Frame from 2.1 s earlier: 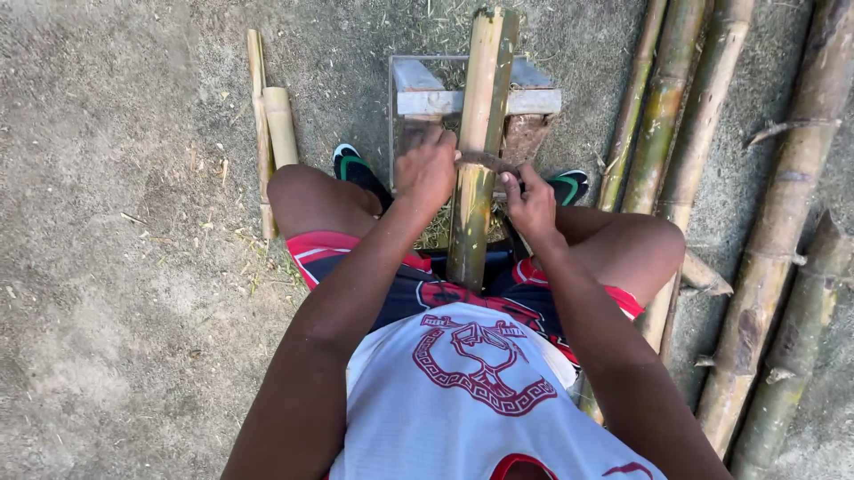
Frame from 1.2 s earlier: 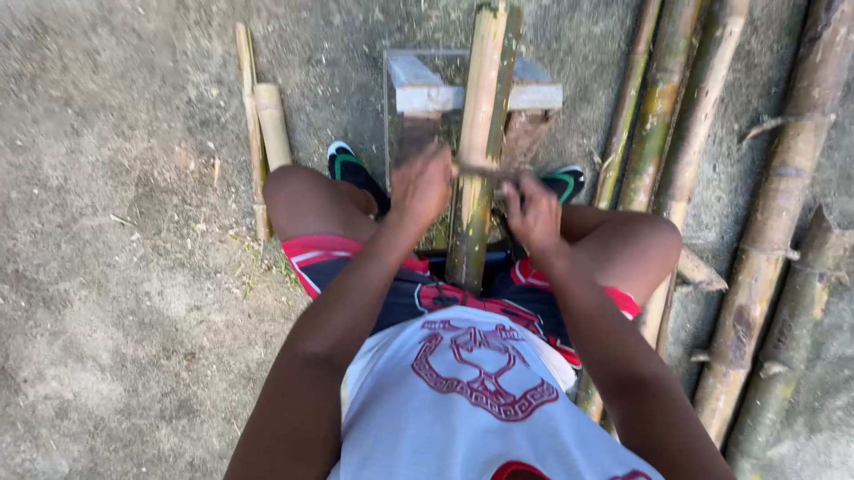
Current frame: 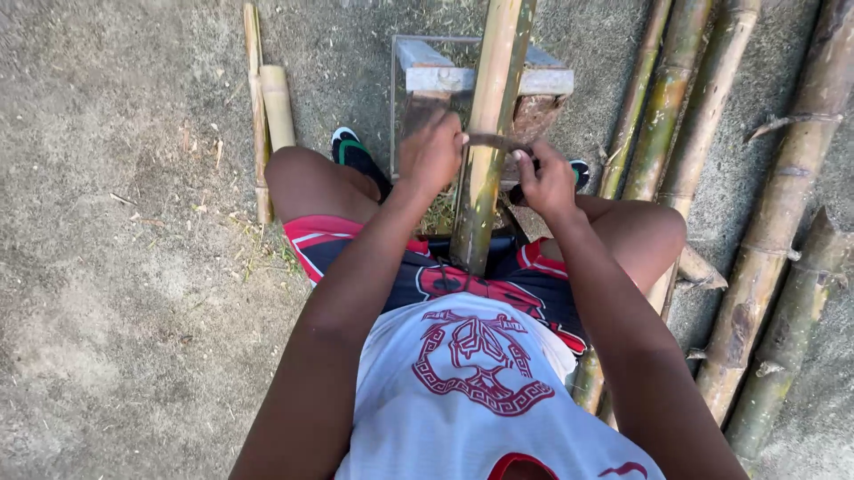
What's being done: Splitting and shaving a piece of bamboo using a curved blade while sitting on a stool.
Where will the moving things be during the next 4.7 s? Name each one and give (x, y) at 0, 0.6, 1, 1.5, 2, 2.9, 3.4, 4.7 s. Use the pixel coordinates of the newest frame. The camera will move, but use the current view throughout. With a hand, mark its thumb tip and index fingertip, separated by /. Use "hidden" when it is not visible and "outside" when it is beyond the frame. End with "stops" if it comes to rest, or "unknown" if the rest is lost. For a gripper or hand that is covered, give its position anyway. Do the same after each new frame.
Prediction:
curved metal blade: (496, 141) (491, 210) (500, 128) (498, 191) (500, 192) (500, 135) (492, 193) (492, 196)
left hand: (461, 140)/(452, 138) (459, 213)/(447, 214) (461, 120)/(471, 111) (455, 194)/(456, 196) (467, 183)/(463, 184) (465, 130)/(457, 132) (454, 192)/(453, 193) (459, 185)/(452, 183)
right hand: (518, 156)/(527, 157) (508, 216)/(511, 212) (517, 145)/(519, 142) (512, 201)/(511, 196) (520, 195)/(522, 192) (521, 152)/(524, 154) (513, 204)/(521, 206) (509, 211)/(520, 215)

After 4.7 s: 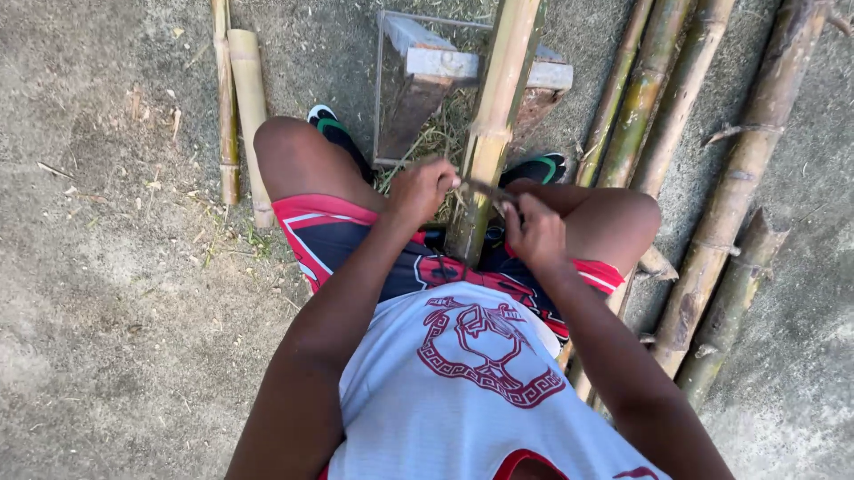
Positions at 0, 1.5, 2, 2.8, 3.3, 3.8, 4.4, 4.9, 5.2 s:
curved metal blade: (490, 191) (494, 178) (497, 124) (496, 136) (480, 216) (488, 153) (493, 198) (485, 208) (496, 150)
left hand: (457, 178)/(449, 176) (456, 161)/(453, 162) (465, 115)/(455, 112) (465, 127)/(457, 129) (446, 200)/(433, 197) (457, 142)/(448, 141) (459, 191)/(450, 191) (452, 202)/(439, 201) (467, 145)/(454, 143)
right hand: (507, 207)/(517, 211) (507, 189)/(520, 199) (516, 143)/(528, 146) (515, 158)/(525, 163) (491, 228)/(504, 232) (506, 174)/(516, 179) (517, 210)/(525, 216) (506, 212)/(516, 217) (523, 165)/(524, 162)

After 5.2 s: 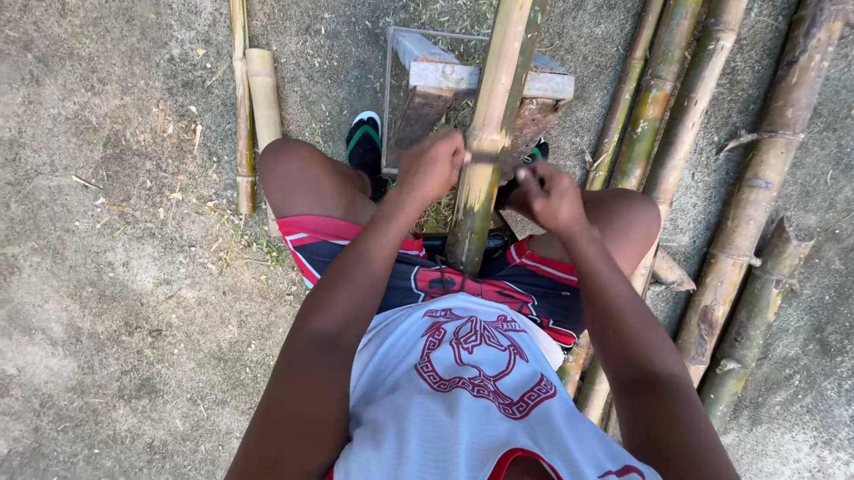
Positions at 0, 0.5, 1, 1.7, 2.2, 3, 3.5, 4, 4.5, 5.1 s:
curved metal blade: (496, 159) (515, 84) (498, 117) (510, 100) (491, 171) (508, 147) (549, 113) (521, 50) outside outside
left hand: (468, 154)/(455, 153) (473, 73)/(470, 75) (456, 110)/(452, 112) (466, 98)/(459, 99) (445, 173)/(445, 175) (473, 180)/(460, 161) (496, 213)/(462, 150) (482, 68)/(472, 39) outside outside
right hand: (523, 174)/(525, 171) (538, 96)/(545, 110) (523, 125)/(528, 127) (529, 116)/(537, 116) (512, 178)/(514, 182) (532, 174)/(527, 185) (561, 156)/(550, 167) (550, 70)/(550, 77) (560, 9)/(563, 29) outside/(566, 6)

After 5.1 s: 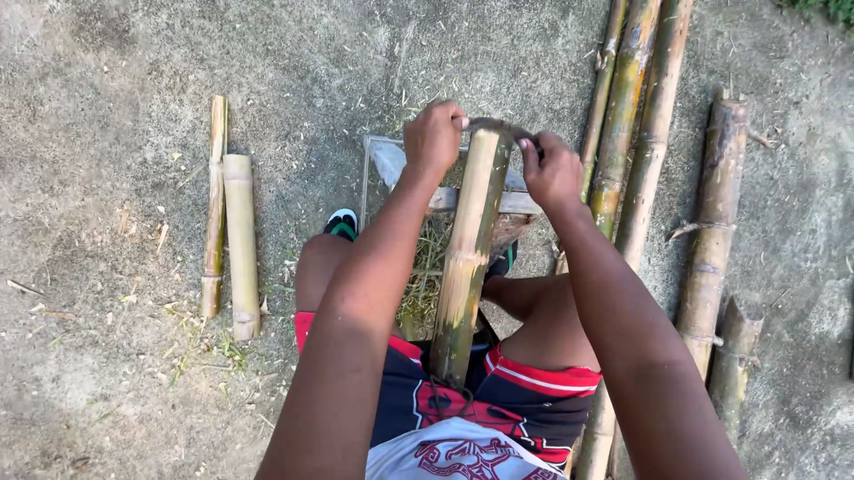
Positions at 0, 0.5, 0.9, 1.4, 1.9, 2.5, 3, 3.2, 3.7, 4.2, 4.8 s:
curved metal blade: (502, 127) (494, 205) (507, 129) (490, 245) (509, 128) (477, 274) (506, 121) (500, 158) (474, 300) (484, 235) (483, 262)
left hand: (464, 117)/(462, 119) (454, 191)/(453, 195) (469, 118)/(466, 122) (448, 235)/(447, 238) (471, 118)/(470, 117) (434, 261)/(434, 266) (468, 112)/(465, 113) (458, 152)/(456, 153) (434, 298)/(430, 300) (446, 228)/(445, 230) (445, 258)/(439, 258)
right hand: (524, 141)/(535, 151) (525, 216)/(529, 225) (529, 144)/(539, 154) (514, 257)/(511, 252) (531, 145)/(538, 157) (503, 280)/(502, 277) (529, 139)/(536, 146) (521, 173)/(529, 180) (498, 312)/(501, 312) (511, 251)/(512, 255) (503, 276)/(509, 274)

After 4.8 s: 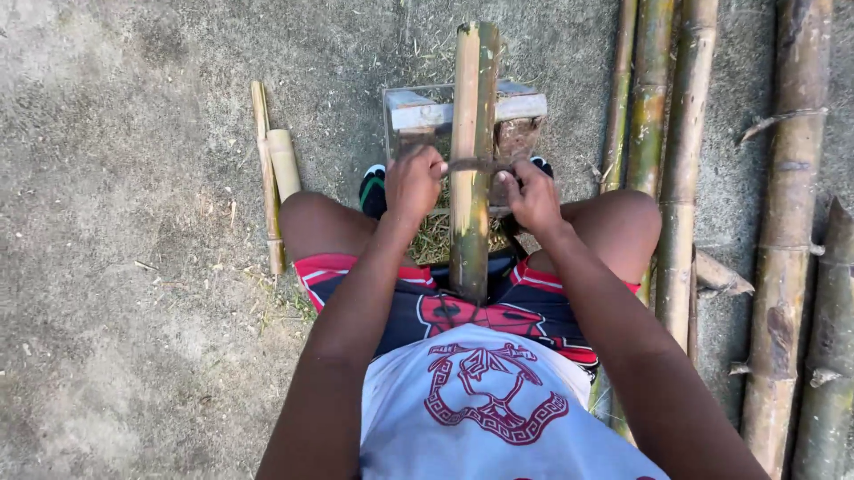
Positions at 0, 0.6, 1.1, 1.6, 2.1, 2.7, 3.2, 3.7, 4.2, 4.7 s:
curved metal blade: (480, 164) (478, 169) (479, 239) (479, 168) (477, 224) (473, 243) (557, 116) (496, 123) (489, 49) (493, 65)
left hand: (440, 164)/(435, 165) (441, 170)/(438, 169) (442, 246)/(438, 247) (442, 174)/(438, 173) (441, 234)/(439, 233) (439, 254)/(436, 252) (503, 230)/(450, 192) (494, 234)/(468, 205) (450, 52)/(448, 55) (447, 62)/(447, 68)
right hand: (503, 176)/(512, 176) (503, 175)/(512, 175) (505, 238)/(512, 236) (506, 181)/(515, 183) (503, 223)/(512, 224) (496, 240)/(510, 240) (572, 161)/(559, 173) (531, 142)/(536, 153) (509, 54)/(519, 63) (519, 74)/(523, 91)

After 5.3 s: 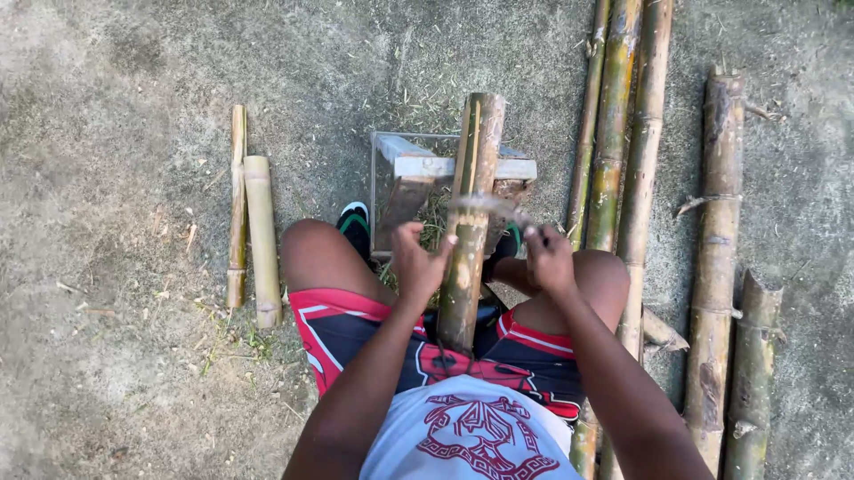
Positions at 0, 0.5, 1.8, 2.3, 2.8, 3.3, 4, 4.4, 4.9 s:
curved metal blade: (499, 207) (508, 141) (475, 231) (494, 102) (489, 146) (476, 236) (489, 108) (474, 213) (490, 116)
left hand: (456, 239)/(424, 224) (480, 271)/(437, 248) (444, 218)/(441, 217) (454, 92)/(457, 87) (460, 137)/(452, 128) (442, 235)/(436, 237) (453, 104)/(447, 108) (439, 208)/(430, 213) (458, 112)/(452, 111)
right hand: (528, 232)/(526, 240) (532, 172)/(524, 186) (493, 243)/(500, 250) (512, 115)/(514, 128) (507, 158)/(513, 163) (492, 248)/(494, 252) (507, 114)/(516, 123) (498, 220)/(506, 231) (511, 127)/(514, 137)

